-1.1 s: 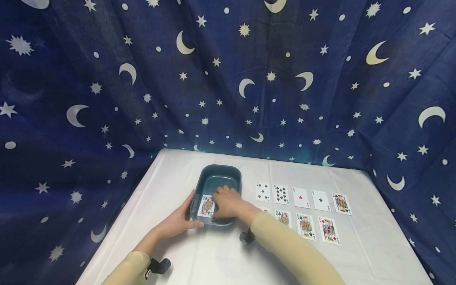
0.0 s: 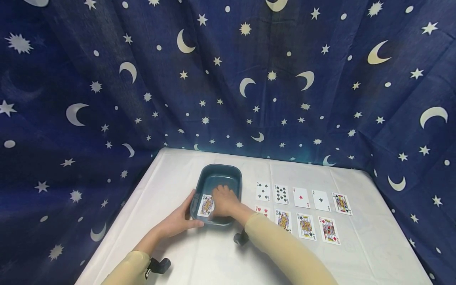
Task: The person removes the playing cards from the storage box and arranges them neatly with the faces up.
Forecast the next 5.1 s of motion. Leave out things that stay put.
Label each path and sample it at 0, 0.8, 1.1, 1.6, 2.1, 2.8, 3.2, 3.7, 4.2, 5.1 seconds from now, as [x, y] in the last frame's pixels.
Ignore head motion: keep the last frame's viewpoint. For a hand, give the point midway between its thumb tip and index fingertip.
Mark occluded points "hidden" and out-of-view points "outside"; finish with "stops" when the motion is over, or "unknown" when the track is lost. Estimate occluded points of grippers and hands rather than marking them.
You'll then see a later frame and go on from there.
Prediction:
queen playing card: [207, 206] [205, 208] [204, 208] [205, 210] [212, 201] [301, 199] [340, 218] [352, 230] stops
right hand: [212, 207] [211, 210] [210, 212] [207, 210] [215, 202] [305, 201] [345, 221] [357, 233] stops

